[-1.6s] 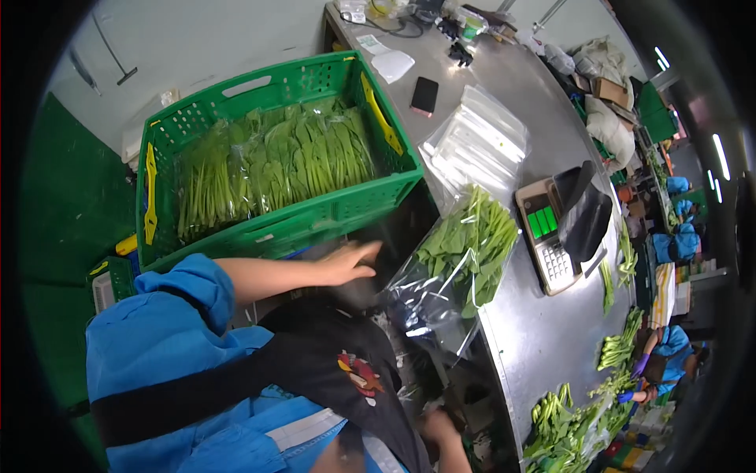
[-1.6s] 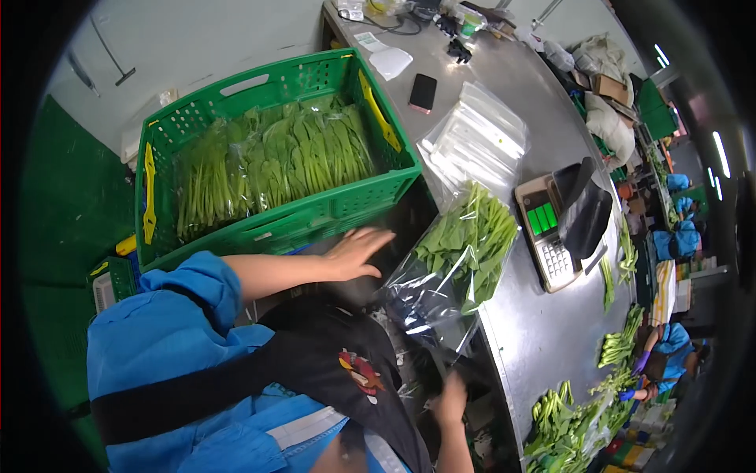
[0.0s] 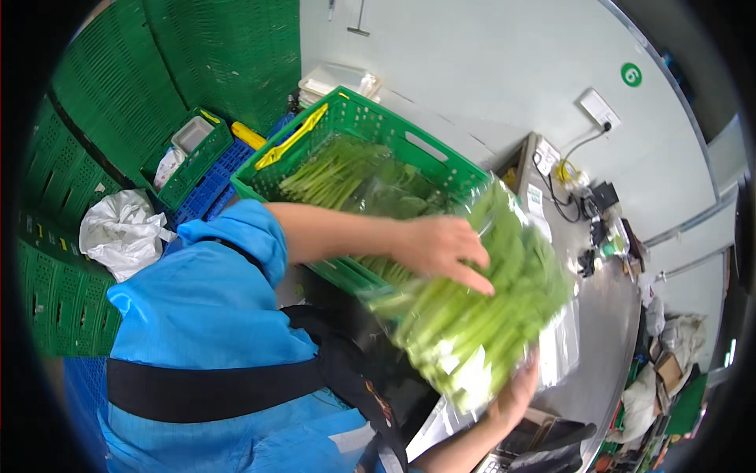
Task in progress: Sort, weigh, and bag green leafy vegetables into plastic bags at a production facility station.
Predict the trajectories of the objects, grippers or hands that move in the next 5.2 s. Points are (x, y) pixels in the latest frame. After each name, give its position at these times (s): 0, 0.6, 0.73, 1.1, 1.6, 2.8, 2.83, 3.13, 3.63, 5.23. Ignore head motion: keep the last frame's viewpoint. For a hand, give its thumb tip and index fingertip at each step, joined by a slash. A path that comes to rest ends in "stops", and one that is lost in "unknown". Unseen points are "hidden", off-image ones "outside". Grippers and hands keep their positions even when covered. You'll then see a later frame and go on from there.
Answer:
clear bag of leafy greens: (482, 305) (388, 223) (403, 238) (446, 259) stops
left hand: (461, 275)/(490, 290) (357, 201)/(377, 189) (370, 225)/(391, 207) (443, 194)/(452, 189) outside outside outside outside outside outside
right hand: (502, 356)/(525, 328) (417, 262)/(430, 251) (437, 295)/(454, 289) outside outside outside outside outside outside outside

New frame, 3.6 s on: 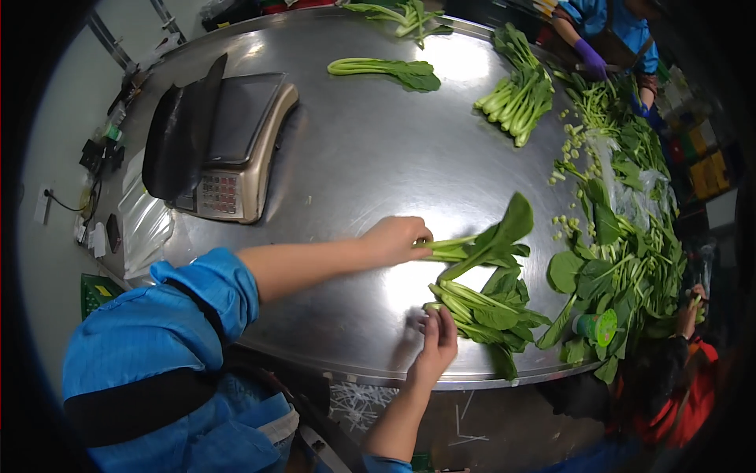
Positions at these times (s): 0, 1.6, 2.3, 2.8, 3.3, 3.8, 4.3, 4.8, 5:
black plastic sheet: (181, 134) (181, 134) (181, 134) (181, 134) (197, 119) (221, 120) (228, 115) (218, 126) (213, 128)
bunch of leafy greens: (482, 284) (445, 285) (354, 330) (162, 110) (183, 120) (203, 129) (198, 135) (188, 150) (180, 188)
left hand: (427, 251)/(426, 242) (412, 284)/(420, 283) (333, 325)/(345, 305) (162, 169)/(176, 152) (161, 150)/(166, 141) (201, 184)/(206, 180) (197, 178)/(201, 175) (192, 169)/(193, 162) (187, 163)/(187, 155)
right hand: (431, 319)/(443, 308) (428, 327)/(444, 306) (384, 328)/(381, 311) (175, 158)/(193, 145) (210, 146)/(234, 121) (231, 153)/(260, 100) (227, 161)/(240, 125) (250, 253)/(279, 202) (244, 284)/(267, 244)

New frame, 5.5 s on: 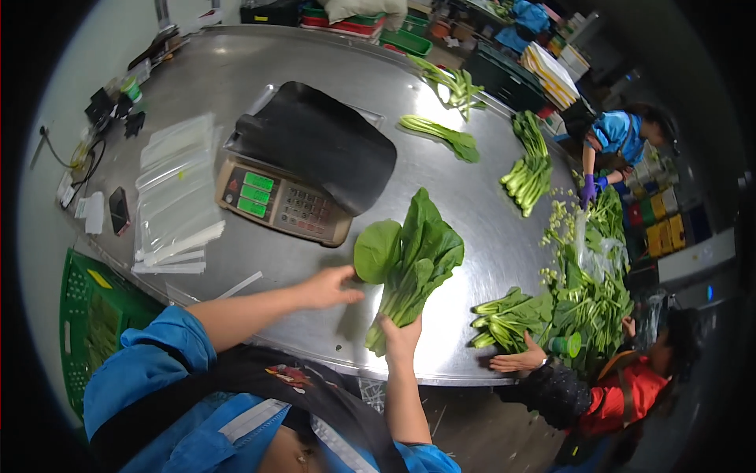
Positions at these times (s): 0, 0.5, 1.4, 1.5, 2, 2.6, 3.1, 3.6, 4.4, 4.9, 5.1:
black plastic sheet: (321, 144) (321, 144) (321, 144) (321, 144) (321, 144) (321, 144) (321, 144) (321, 144) (333, 149) (339, 182) (345, 217)
bunch of leafy greens: (408, 270) (460, 269) (509, 294) (507, 292) (482, 320) (324, 126) (297, 128) (297, 128) (304, 129) (307, 165) (321, 208)
small bunch of leafy greens: (512, 319) (512, 319) (515, 316) (512, 305) (481, 346) (346, 111) hidden hidden hidden hidden hidden
left hand: (364, 297)/(369, 277) (449, 293)/(452, 289) (502, 298)/(496, 295) (484, 295)/(479, 283) (441, 329)/(462, 300) (331, 148)/(340, 153) (288, 274)/(292, 269) (300, 199)/(304, 195) (339, 145)/(339, 140) (302, 229)/(303, 224) (284, 118)/(289, 118)
right hand: (381, 313)/(402, 296) (427, 316)/(454, 310) (509, 311)/(501, 316) (499, 303)/(493, 306) (443, 332)/(461, 317) (352, 157)/(363, 127) (410, 141)/(428, 102) (351, 192)/(357, 157) (371, 239)/(373, 221) (358, 202)/(337, 198) (391, 216)/(371, 212)

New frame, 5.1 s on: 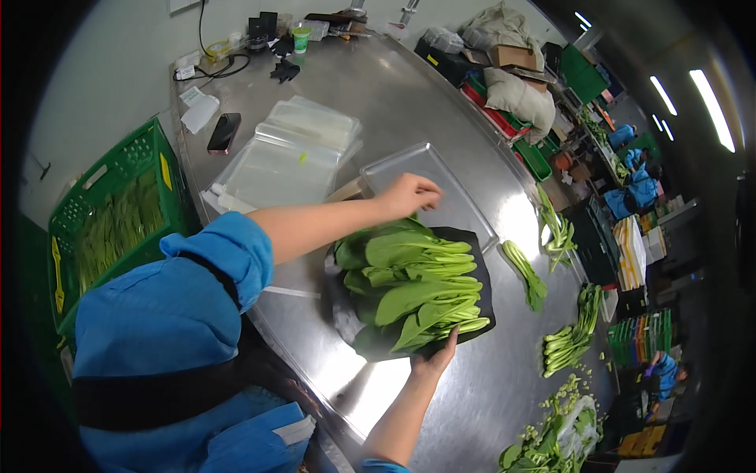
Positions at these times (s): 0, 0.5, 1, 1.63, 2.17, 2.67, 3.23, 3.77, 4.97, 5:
black plastic sheet: (411, 293) (412, 315) (354, 353) (313, 327) (312, 291) (262, 315) (297, 245) (636, 166) (433, 225) (433, 225)
bunch of leafy greens: (411, 284) (433, 332) (339, 362) (292, 317) (292, 306) (236, 295) (209, 273) (230, 253) (264, 292) (265, 291)
clear plastic bag: hidden hidden (282, 223) (274, 243) (283, 229) (238, 301) (208, 257) (243, 247) (258, 315) (257, 316)
left hand: (440, 198)/(441, 198) (418, 326)/(423, 301) (287, 264)/(284, 259) (290, 273)/(291, 271) (254, 273)/(263, 272) (195, 330)/(190, 336) (209, 179)/(227, 207) (225, 149)/(254, 180) (208, 368)/(217, 375) (208, 367)/(218, 373)
right hand: (461, 328)/(445, 312) (407, 347)/(442, 326) (316, 398)/(371, 382) (272, 368)/(305, 356) (315, 295)/(342, 310) (274, 381)/(280, 392) (259, 249)/(272, 241) unknown

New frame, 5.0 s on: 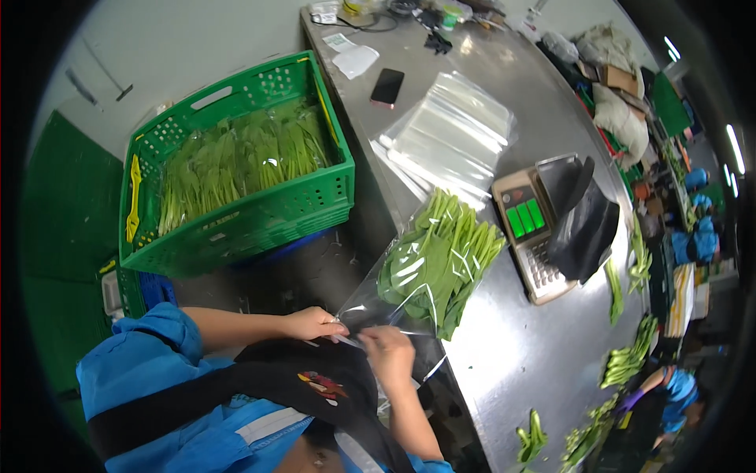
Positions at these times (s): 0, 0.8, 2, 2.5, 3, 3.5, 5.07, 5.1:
bunch of leafy greens: (439, 258) (432, 263) (432, 253) (428, 252) (431, 252) (447, 263) (445, 272) (445, 272)
clear plastic bag: (423, 281) (412, 275) (409, 267) (406, 266) (406, 265) (432, 276) (417, 306) (417, 306)
left hand: (342, 328)/(345, 335) (322, 356)/(334, 360) (485, 264)/(479, 257) (486, 267)/(480, 260) (476, 250)/(476, 249) (433, 296)/(445, 285) (373, 267)/(381, 261) (370, 267)/(377, 262)
right hand: (366, 336)/(370, 332) (384, 340)/(389, 339) (507, 259)/(504, 257) (488, 259)/(483, 263) (488, 259)/(484, 262) (510, 251)/(510, 251) (513, 432)/(524, 427) (511, 433)/(522, 427)

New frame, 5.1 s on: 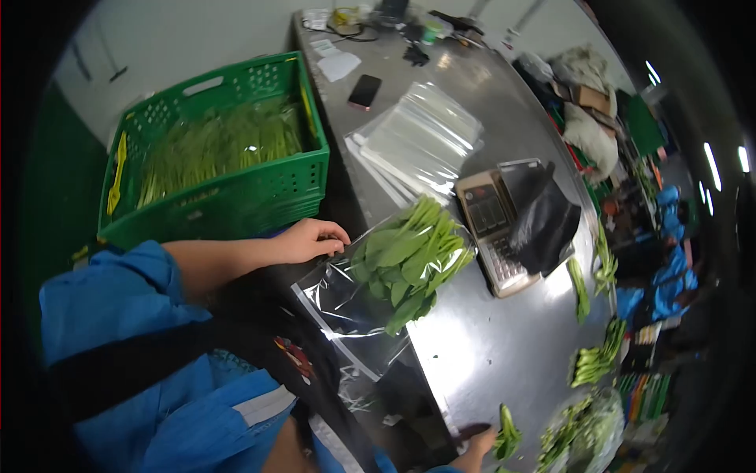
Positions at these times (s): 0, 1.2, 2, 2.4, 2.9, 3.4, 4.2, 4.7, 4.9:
bunch of leafy greens: (411, 258) (411, 258) (421, 244) (421, 235) (415, 235) (417, 261) (404, 263) stops
clear plastic bag: (385, 285) (385, 285) (401, 258) (402, 258) (400, 258) (396, 285) (385, 290) (380, 283) (385, 280)
single leafy green stalk: (507, 433) (392, 355) (349, 328) (441, 265) hidden hidden hidden hidden hidden
left hand: (340, 245)/(347, 241) (402, 363)/(411, 351) (394, 297)/(404, 292) (397, 300)/(402, 297) (389, 313)/(399, 312) (334, 306)/(340, 307) (334, 319)/(333, 326) (327, 284)/(352, 268) (331, 287)/(344, 284)
right hand: (482, 432)/(493, 426) (401, 353)/(430, 340) (400, 282)/(394, 280) (450, 243)/(442, 246) (438, 257)/(458, 245) (381, 349)/(403, 340) (324, 337)/(325, 328) (389, 371)/(407, 354) (396, 348)/(393, 341)

